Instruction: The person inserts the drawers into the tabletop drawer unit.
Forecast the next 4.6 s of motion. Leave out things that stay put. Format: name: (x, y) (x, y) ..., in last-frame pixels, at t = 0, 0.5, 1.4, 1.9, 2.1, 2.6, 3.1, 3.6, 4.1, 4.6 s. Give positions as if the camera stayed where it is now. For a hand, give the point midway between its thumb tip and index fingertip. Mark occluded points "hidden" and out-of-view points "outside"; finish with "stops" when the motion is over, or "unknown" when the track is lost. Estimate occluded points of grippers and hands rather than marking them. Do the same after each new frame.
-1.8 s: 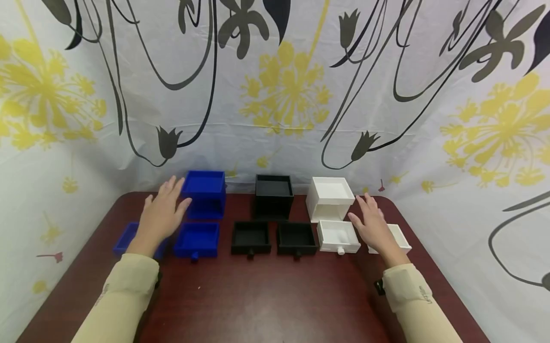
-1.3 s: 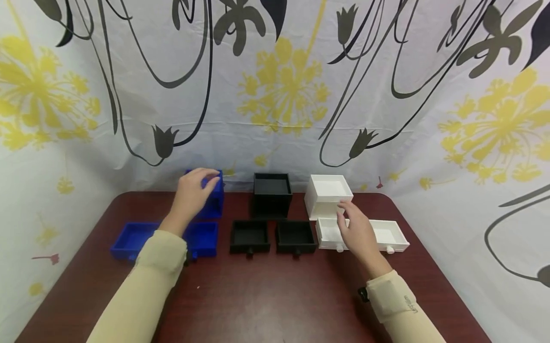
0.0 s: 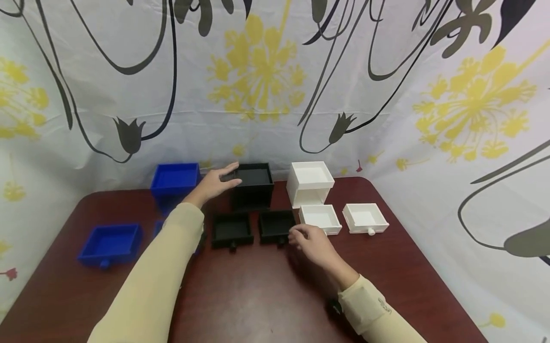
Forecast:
black drawer with knob: (277, 226) (277, 226) (275, 223) (272, 221) (271, 220) (269, 219) (263, 219) (262, 219) stops
right hand: (295, 233) (288, 245) (276, 241) (273, 237) (273, 236) (270, 235) (265, 235) (263, 235) stops

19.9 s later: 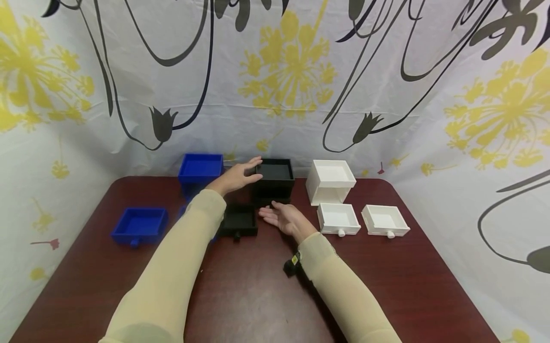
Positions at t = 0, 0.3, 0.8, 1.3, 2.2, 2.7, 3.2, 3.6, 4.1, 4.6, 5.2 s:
black drawer with knob: (238, 220) (238, 220) (238, 220) (238, 220) (238, 220) (238, 220) (238, 220) (238, 220) (239, 219) (249, 215) (257, 210)
right hand: (274, 203) (274, 203) (274, 202) (274, 202) (274, 201) (275, 214) (251, 241) (238, 236) (240, 234) (252, 231) (260, 225)

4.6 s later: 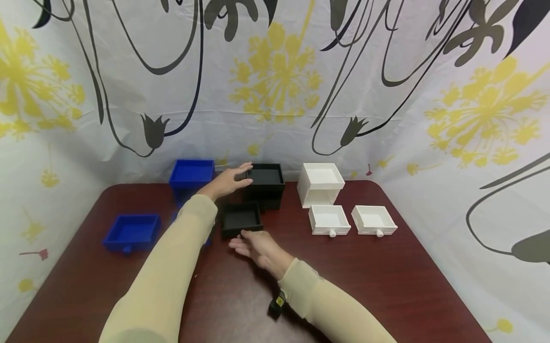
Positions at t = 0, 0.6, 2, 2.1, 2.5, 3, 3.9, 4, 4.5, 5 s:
black drawer with knob: (242, 218) (249, 213) (262, 207) (262, 206) (264, 206) stops
right hand: (244, 233) (252, 227) (264, 219) (266, 219) (267, 219) stops

